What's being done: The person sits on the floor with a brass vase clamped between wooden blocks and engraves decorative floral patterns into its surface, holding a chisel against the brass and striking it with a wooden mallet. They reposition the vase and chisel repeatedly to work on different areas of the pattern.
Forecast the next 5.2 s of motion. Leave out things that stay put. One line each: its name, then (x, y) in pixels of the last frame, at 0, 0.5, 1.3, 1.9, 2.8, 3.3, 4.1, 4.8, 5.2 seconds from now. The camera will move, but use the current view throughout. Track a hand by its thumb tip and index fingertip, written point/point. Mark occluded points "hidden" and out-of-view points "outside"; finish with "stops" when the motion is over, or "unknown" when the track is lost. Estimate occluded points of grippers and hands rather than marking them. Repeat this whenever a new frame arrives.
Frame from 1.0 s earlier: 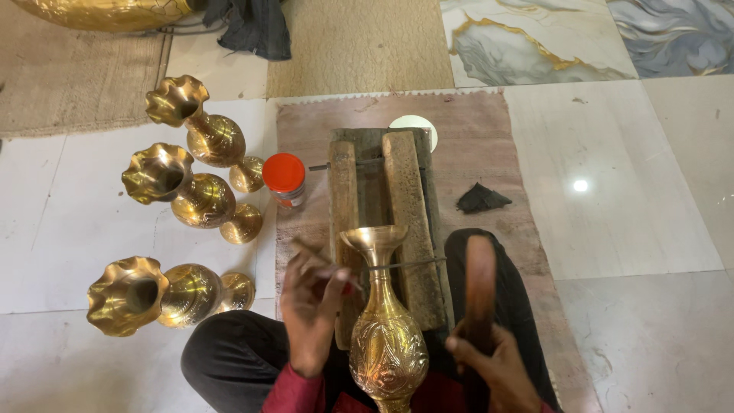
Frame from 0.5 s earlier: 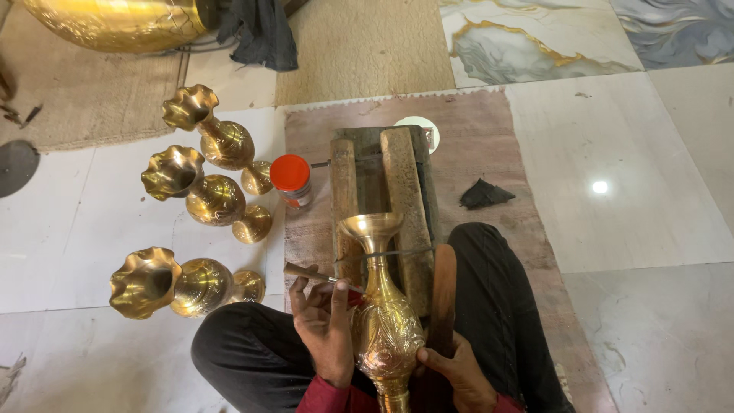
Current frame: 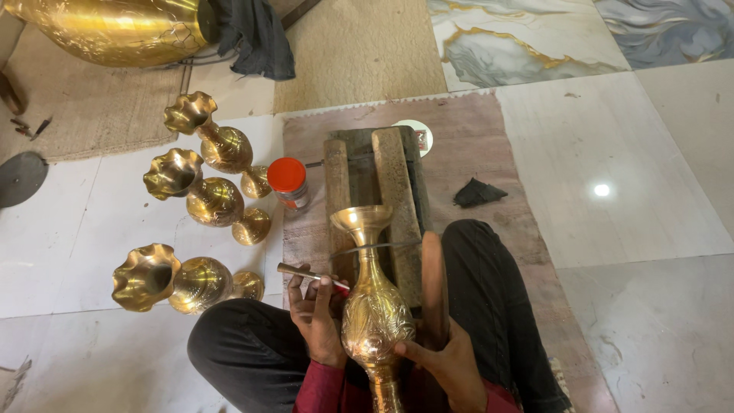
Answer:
wooden mallet stick: (434, 289) (445, 299) (436, 298) (465, 221) (444, 182) (453, 189) (456, 195) (457, 199) (452, 208)
metal chisel with red tip: (313, 276) (311, 277) (323, 270) (372, 239) (382, 235) stops
left hand: (327, 281)/(306, 265) (319, 281)/(303, 262) (331, 277)/(321, 259) (377, 252)/(372, 231) (382, 251)/(381, 225) (383, 254)/(380, 231) (383, 251)/(384, 223) stops
right hand: (400, 342)/(411, 324) (418, 331)/(411, 330) (418, 337)/(419, 335) (475, 266)/(474, 234) (466, 222)/(453, 179) (474, 232)/(461, 194) (470, 229)/(459, 186) (475, 229)/(465, 189) (481, 231)/(467, 195)

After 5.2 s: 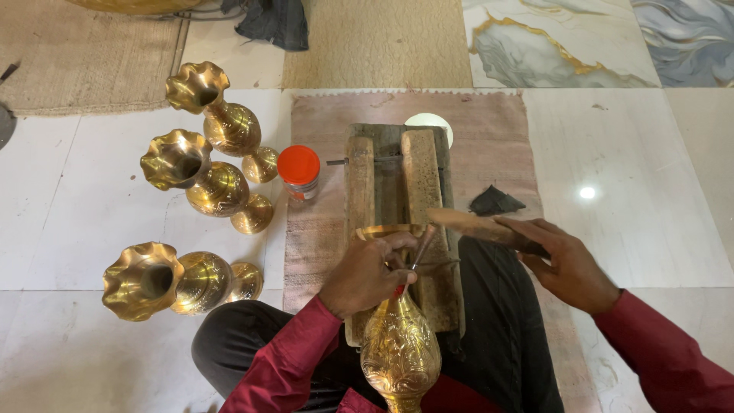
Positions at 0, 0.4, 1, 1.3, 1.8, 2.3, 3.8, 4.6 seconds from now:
wooden mallet stick: (486, 231) (502, 216) (483, 227) (483, 226) (496, 219) (496, 216) (464, 216) (478, 249)
metal chisel with red tip: (416, 259) (412, 260) (412, 259) (411, 260) (409, 259) (408, 260) (399, 260) (340, 251)
left hand: (416, 278)/(421, 243) (413, 278)/(417, 248) (411, 280)/(413, 257) (412, 279)/(414, 251) (408, 281)/(412, 250) (406, 281)/(412, 250) (398, 280)/(405, 252) (354, 264)/(335, 237)
right hand: (517, 260)/(505, 218) (512, 259)/(509, 211) (521, 256)/(502, 214) (517, 252)/(506, 209) (517, 251)/(510, 206) (517, 249)/(508, 203) (520, 236)/(489, 193) (491, 298)/(490, 262)

